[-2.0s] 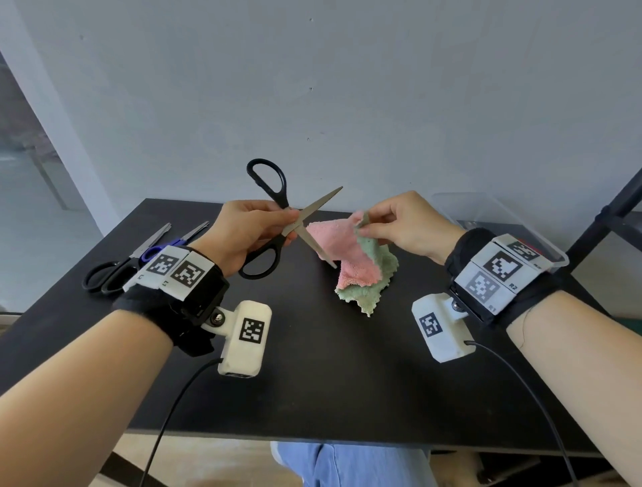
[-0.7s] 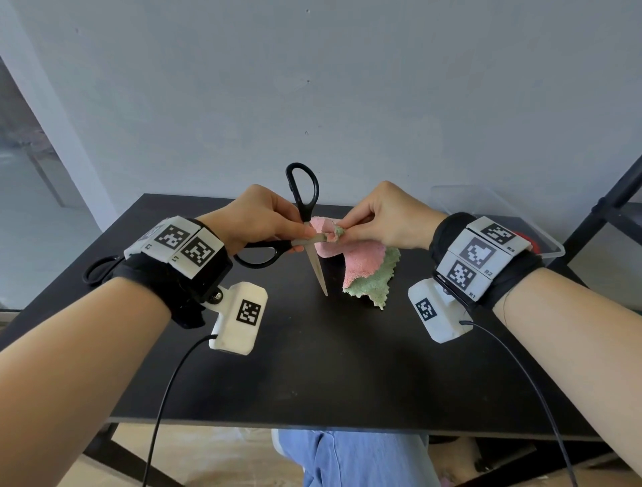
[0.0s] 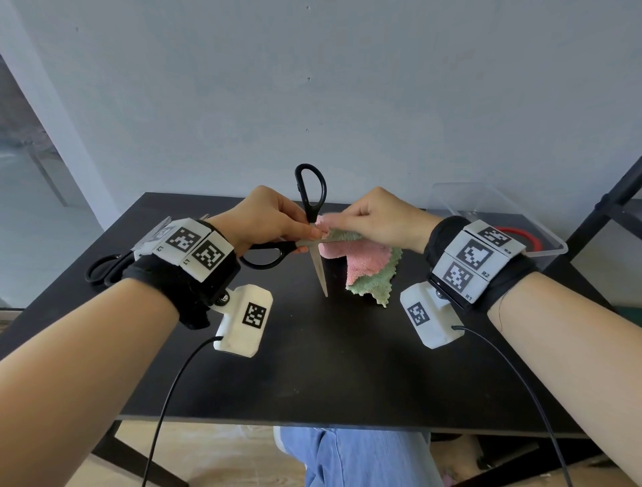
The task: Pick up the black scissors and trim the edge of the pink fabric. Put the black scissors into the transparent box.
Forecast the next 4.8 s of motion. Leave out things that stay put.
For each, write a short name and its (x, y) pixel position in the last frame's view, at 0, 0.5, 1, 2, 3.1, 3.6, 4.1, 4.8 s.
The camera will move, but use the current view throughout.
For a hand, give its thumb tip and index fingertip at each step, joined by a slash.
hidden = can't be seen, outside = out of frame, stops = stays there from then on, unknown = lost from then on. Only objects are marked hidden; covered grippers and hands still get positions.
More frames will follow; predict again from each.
black-handled scissors: (310, 240) (310, 241) (306, 240) (282, 188) (314, 182) (356, 188) (452, 192) (508, 231)
pink and green cloth: (366, 260) (367, 262) (366, 260) (353, 258) (350, 253) stops
left hand: (323, 233)/(312, 236) (321, 238)/(310, 244) (315, 238)/(306, 241) (284, 179)/(281, 178) (275, 143)/(289, 170) (318, 196)/(322, 194) (436, 190)/(428, 199) (488, 229)/(471, 243)
right hand: (324, 223)/(345, 246) (329, 245)/(330, 250) (341, 243)/(354, 254) (344, 230)/(349, 251) (315, 226)/(316, 239) (364, 220)/(361, 230) (480, 210)/(471, 223) (535, 226)/(550, 240)

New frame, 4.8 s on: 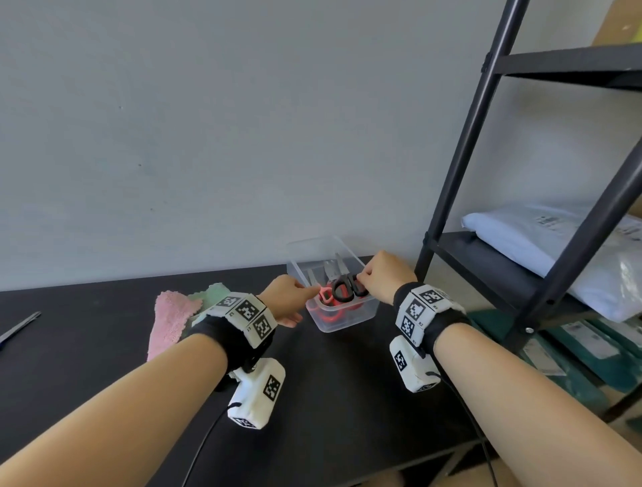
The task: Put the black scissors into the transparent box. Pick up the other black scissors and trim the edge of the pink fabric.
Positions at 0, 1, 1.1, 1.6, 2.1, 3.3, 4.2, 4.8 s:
black-handled scissors: outside outside outside outside outside outside (90, 309) (90, 295)
left hand: (320, 286)/(308, 300) (219, 294)/(219, 299) (182, 298)/(183, 304) outside outside outside (86, 334)/(112, 301) (63, 270)/(83, 282)
right hand: (361, 274)/(368, 287) (277, 286)/(289, 295) (242, 293)/(257, 300) (53, 335)/(70, 343) outside outside (146, 323)/(124, 314) (150, 305)/(139, 298)

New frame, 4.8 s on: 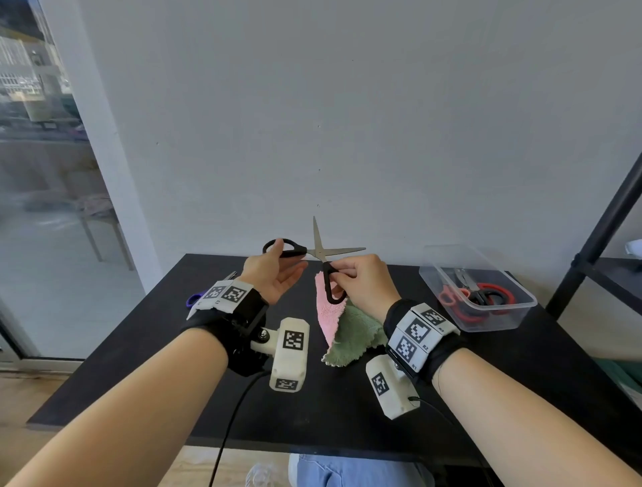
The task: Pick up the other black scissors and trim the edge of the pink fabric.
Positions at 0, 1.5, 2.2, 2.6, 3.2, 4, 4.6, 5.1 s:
black-handled scissors: (319, 255) (270, 299) (304, 277) (313, 260) (322, 254) (315, 252) (304, 248) (325, 267)
pink and green cloth: (346, 327) (344, 316) (351, 310) (354, 299) (355, 301) (357, 304) (364, 303) (363, 304)
left hand: (286, 239)/(294, 249) (274, 294)/(277, 288) (309, 276)/(311, 275) (315, 260)/(315, 258) (326, 256)/(324, 257) (317, 253)/(318, 251) (305, 249)/(304, 250) (327, 268)/(323, 270)
right hand: (336, 274)/(327, 267) (327, 314)/(345, 331) (320, 273)/(322, 276) (329, 248)/(326, 265) (324, 264)/(328, 263) (339, 275)/(342, 273) (362, 276)/(362, 274) (338, 266)/(336, 265)

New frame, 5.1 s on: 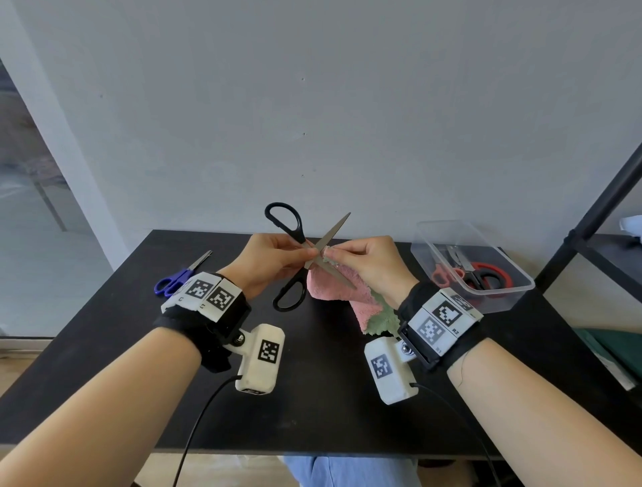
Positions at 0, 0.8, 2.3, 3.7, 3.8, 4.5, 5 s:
black-handled scissors: (312, 252) (311, 251) (298, 236) (304, 234) (305, 237) (297, 240) (311, 238)
pink and green cloth: (354, 291) (352, 294) (356, 287) (334, 288) (334, 288) (340, 286) (338, 292)
left hand: (315, 251)/(310, 253) (315, 252)/(314, 254) (297, 232)/(295, 234) (303, 235)/(306, 232) (305, 237)/(308, 234) (296, 238)/(300, 237) (310, 238)/(315, 237)
right hand: (327, 250)/(325, 248) (321, 258)/(319, 254) (353, 258)/(351, 255) (313, 242)/(308, 240) (313, 244)/(308, 242) (335, 246)/(329, 250) (323, 250)/(315, 246)

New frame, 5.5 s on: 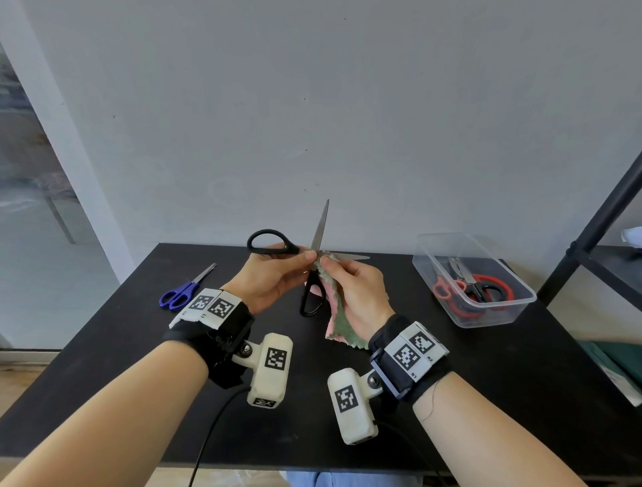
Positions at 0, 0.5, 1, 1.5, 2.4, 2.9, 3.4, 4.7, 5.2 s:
black-handled scissors: (313, 254) (302, 254) (292, 249) (302, 246) (307, 248) (308, 253) (286, 253) (304, 289) (301, 295)
pink and green cloth: (336, 304) (341, 300) (350, 294) (339, 293) (335, 298) (337, 298) (350, 292) (357, 313) (356, 314)
left hand: (313, 257)/(317, 254) (299, 254)/(303, 252) (290, 247)/(295, 245) (300, 244)/(303, 242) (307, 246)/(310, 244) (306, 252)/(311, 251) (286, 251)/(288, 253) (313, 288)/(304, 287) (306, 294)/(302, 297)
right hand: (322, 261)/(316, 265) (334, 259)/(329, 266) (361, 248)/(345, 259) (353, 251)/(334, 255) (317, 259)/(312, 253) (327, 257)/(318, 267) (351, 253)/(343, 253) (314, 290)/(312, 293) (322, 298)/(325, 304)

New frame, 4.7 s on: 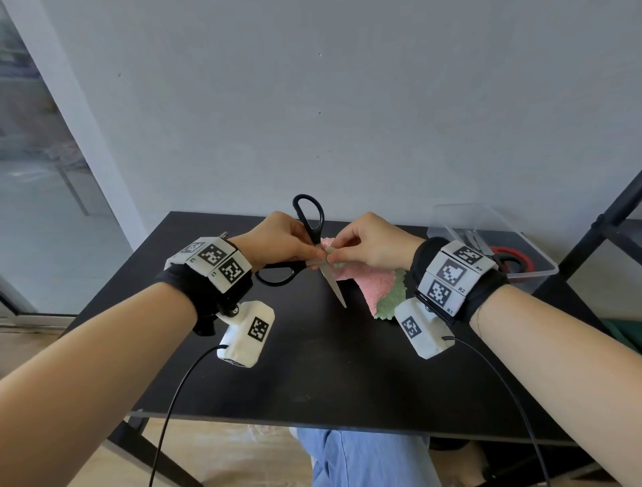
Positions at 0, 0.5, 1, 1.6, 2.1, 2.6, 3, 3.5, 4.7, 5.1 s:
black-handled scissors: (317, 256) (314, 262) (313, 260) (299, 239) (304, 235) (315, 233) (317, 234) (320, 239) (303, 233) (299, 227)
pink and green cloth: (371, 281) (369, 282) (374, 275) (380, 261) (365, 260) (356, 268) (356, 269) (358, 269) (371, 260) (368, 266)
left hand: (326, 255)/(317, 255) (318, 261)/(314, 264) (317, 261)/(313, 261) (302, 238)/(303, 240) (307, 231)/(312, 239) (319, 232)/(320, 238) (324, 232)/(318, 241) (325, 236)/(320, 242) (306, 234)/(308, 238) (305, 224)/(303, 228)
right hand: (327, 257)/(325, 260) (335, 266)/(338, 272) (349, 264)/(353, 271) (379, 230)/(373, 227) (361, 223)/(350, 231) (350, 224)/(335, 229) (332, 245)/(325, 235) (337, 235)/(333, 234) (379, 218)/(372, 219) (375, 228)/(366, 227)

